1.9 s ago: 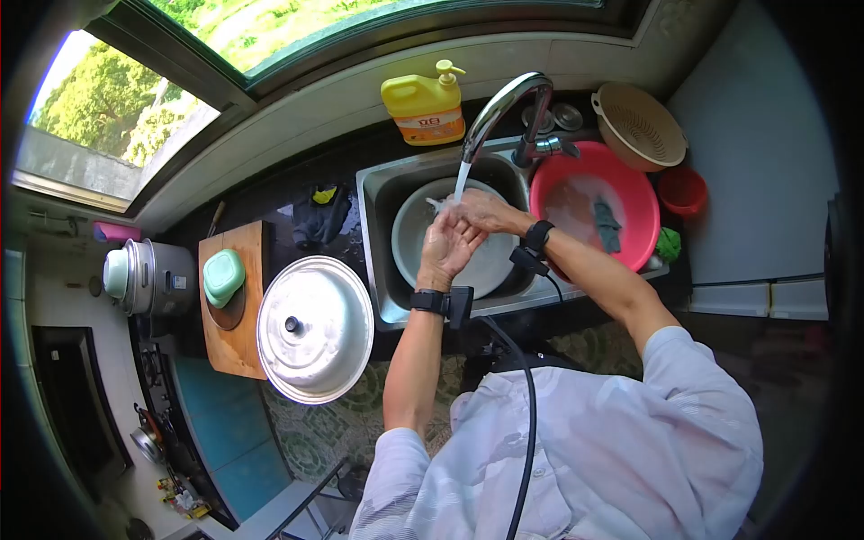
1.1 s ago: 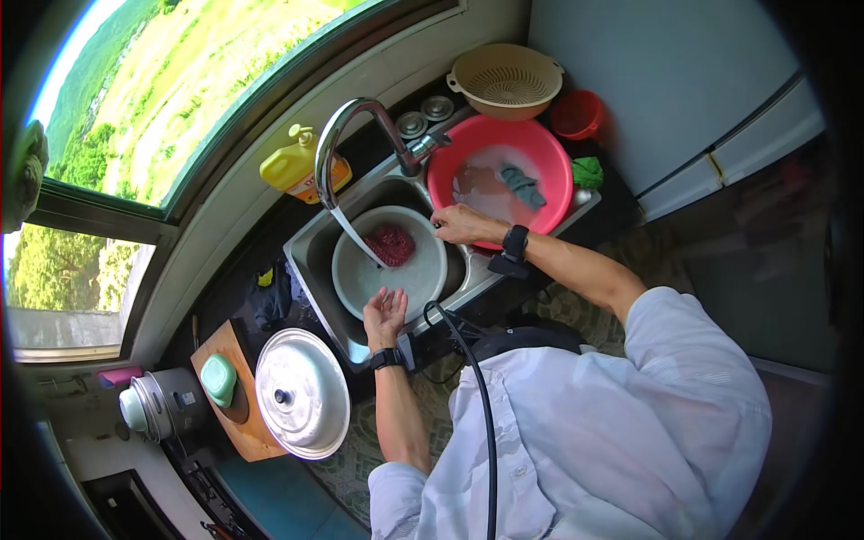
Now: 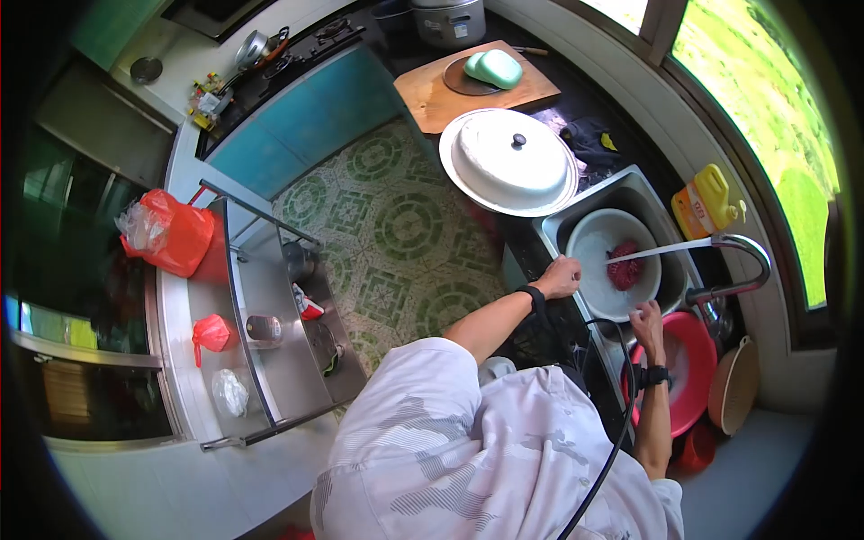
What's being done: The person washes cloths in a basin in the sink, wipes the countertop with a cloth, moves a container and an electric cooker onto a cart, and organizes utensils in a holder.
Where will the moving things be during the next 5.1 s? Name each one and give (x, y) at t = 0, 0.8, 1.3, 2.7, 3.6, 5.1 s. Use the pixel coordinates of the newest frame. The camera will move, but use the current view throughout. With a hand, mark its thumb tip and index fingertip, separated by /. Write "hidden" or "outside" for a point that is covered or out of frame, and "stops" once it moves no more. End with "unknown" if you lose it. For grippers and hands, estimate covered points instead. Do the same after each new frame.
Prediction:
left hand: (576, 282)/(576, 280) (576, 284)/(573, 279) (572, 282)/(579, 280) (153, 512)/(139, 539) (469, 386)/(475, 387) (596, 248)/(597, 251)
right hand: (634, 313)/(638, 307) (578, 415)/(569, 409) (382, 436)/(379, 432) (355, 463)/(355, 459) (371, 463)/(367, 459) (589, 386)/(587, 383)

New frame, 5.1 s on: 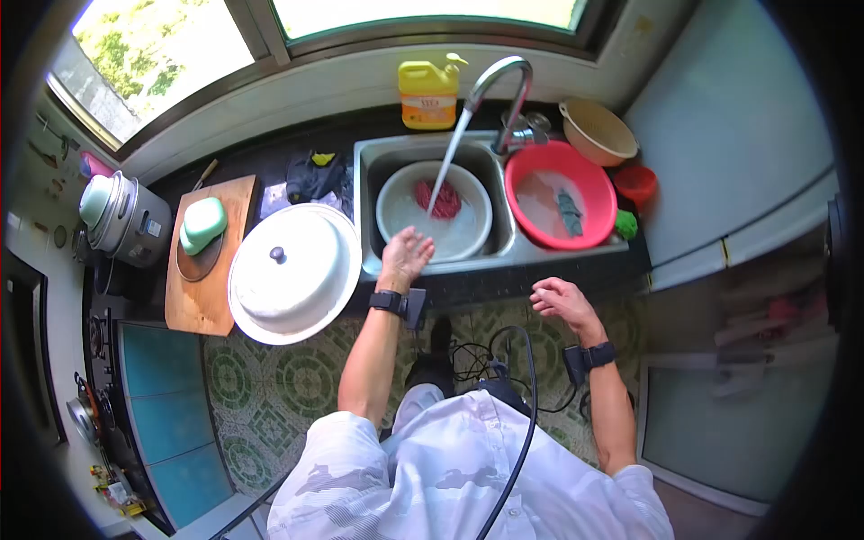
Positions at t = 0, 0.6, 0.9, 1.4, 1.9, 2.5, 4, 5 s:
red patterned cloth: (437, 198) (433, 197) (430, 216) (430, 232) (422, 210) (434, 237) (440, 153) (446, 180)
left hand: (412, 230)/(413, 228) (413, 228)/(417, 235) (422, 232)/(434, 233) (421, 228)/(426, 231) (394, 196)/(405, 194) (413, 219)/(425, 220) (404, 128)/(403, 129) (421, 205)/(426, 211)
right hand: (540, 291)/(535, 291) (439, 221)/(434, 210) (425, 229)/(429, 228) (429, 240)/(431, 238) (442, 198)/(443, 189) (419, 223)/(423, 221) (482, 115)/(482, 114) (461, 121)/(452, 121)

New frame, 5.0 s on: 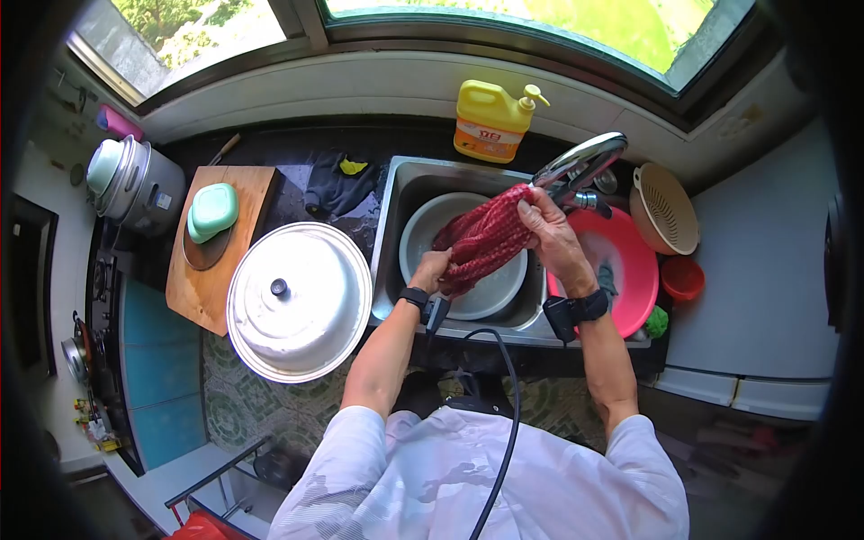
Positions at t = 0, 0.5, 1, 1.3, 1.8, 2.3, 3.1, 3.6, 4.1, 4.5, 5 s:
red patterned cloth: (486, 240) (454, 248) (456, 263) (468, 245) (437, 262) (460, 247) (460, 253) (454, 254) (455, 259) (462, 238) (468, 252)
left hand: (452, 249)/(456, 257) (448, 267)/(445, 264) (431, 248)/(450, 249) (432, 231)/(447, 241) (449, 260)/(450, 262) (442, 235)/(455, 246) (463, 254)/(473, 256) (446, 265)/(437, 264) (446, 245)/(456, 247) (424, 226)/(429, 239) (464, 282)/(463, 263)
right hand: (524, 204)/(513, 197) (475, 268)/(476, 244) (456, 262)/(445, 263) (473, 215)/(474, 211) (452, 281)/(446, 276) (443, 221)/(451, 218) (456, 236)/(445, 225) (472, 240)/(477, 227) (436, 257)/(429, 256) (483, 234)/(486, 210) (515, 272)/(516, 260)

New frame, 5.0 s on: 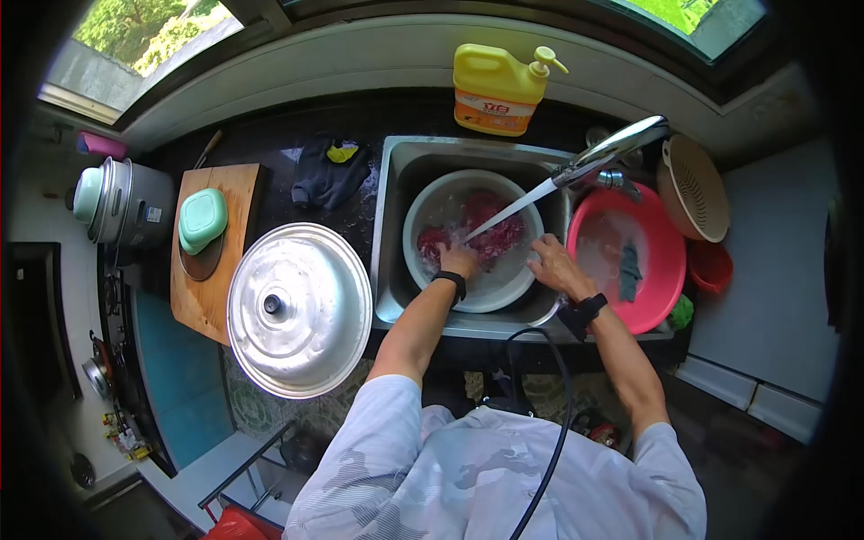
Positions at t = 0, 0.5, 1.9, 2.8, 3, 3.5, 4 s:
red patterned cloth: (479, 235) (505, 249) (472, 234) (468, 251) (461, 246) (470, 237) (541, 242)
white plastic basin: (473, 240) (473, 240) (473, 240) (479, 242) (474, 242) (458, 258) (464, 272)
left hand: (476, 269)/(475, 247) (506, 274)/(516, 256) (462, 250)/(459, 238) (472, 223)/(471, 222) (454, 224)/(454, 222) (469, 207)/(472, 207) (554, 195)/(550, 192)
right hand: (532, 263)/(533, 248) (495, 237)/(485, 232) (499, 259)/(492, 241) (523, 270)/(543, 255) (518, 271)/(539, 260) (511, 284)/(503, 286) (509, 302)/(500, 299)

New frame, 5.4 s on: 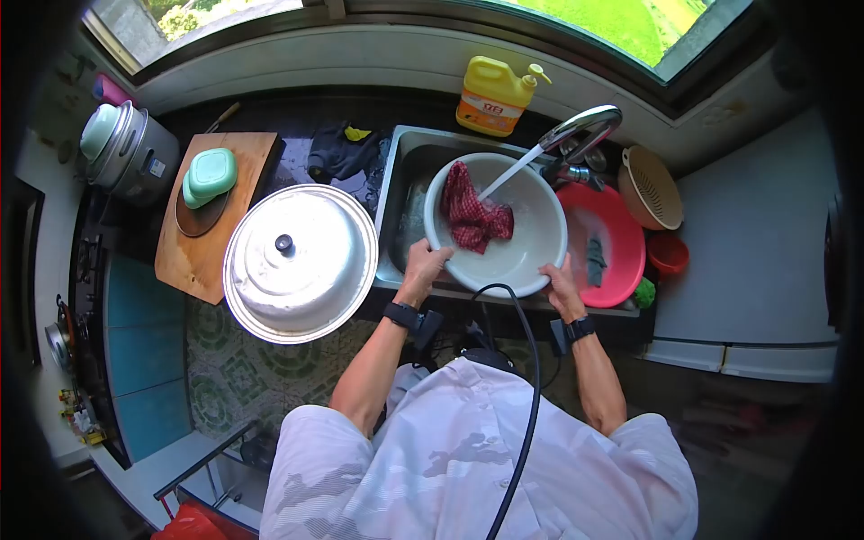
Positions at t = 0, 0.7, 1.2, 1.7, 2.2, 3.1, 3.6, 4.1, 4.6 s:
left hand: (453, 248)/(453, 246) (461, 260)/(451, 260) (461, 265)/(452, 261) (470, 270)/(459, 265) (474, 270)/(465, 264) (476, 268)/(462, 265) (474, 267)/(461, 266) (472, 266)/(460, 266) (463, 257)/(452, 256)

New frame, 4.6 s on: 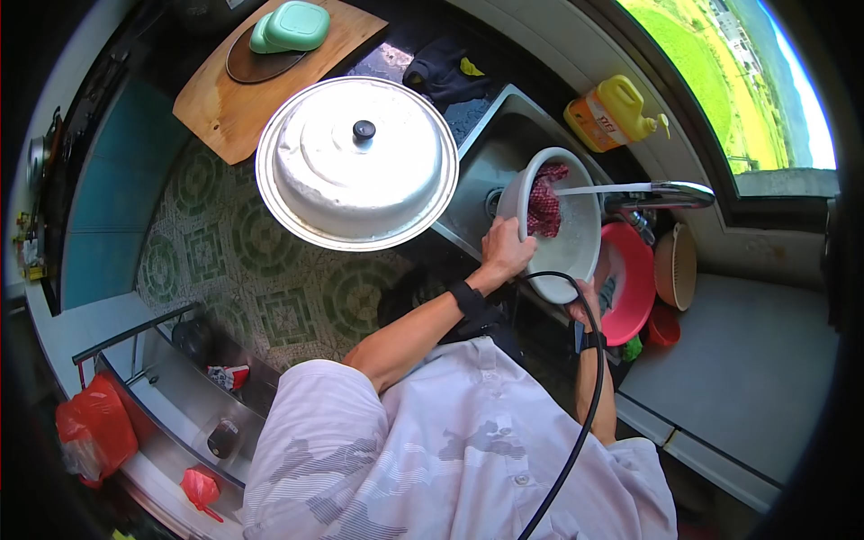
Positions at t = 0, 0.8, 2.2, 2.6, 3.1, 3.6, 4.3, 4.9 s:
red patterned cloth: (544, 204) (544, 204) (583, 217) (596, 202) (553, 211) (581, 212) (622, 229) (596, 225)
white plastic basin: (551, 225) (517, 203) stops
left hand: (531, 240)/(518, 232) (465, 203)/(460, 199) (495, 197)/(504, 210) (523, 169)/(519, 169) (495, 204)/(499, 215) (510, 175)/(509, 178) (546, 182)/(555, 190) (519, 191)/(525, 201)
right hand: (573, 281)/(579, 266) (546, 247)/(563, 229) (535, 217)/(536, 214) (571, 217)/(572, 210) (511, 222)/(506, 217) (553, 224)/(550, 217) (568, 195)/(565, 193) (531, 207)/(522, 210)

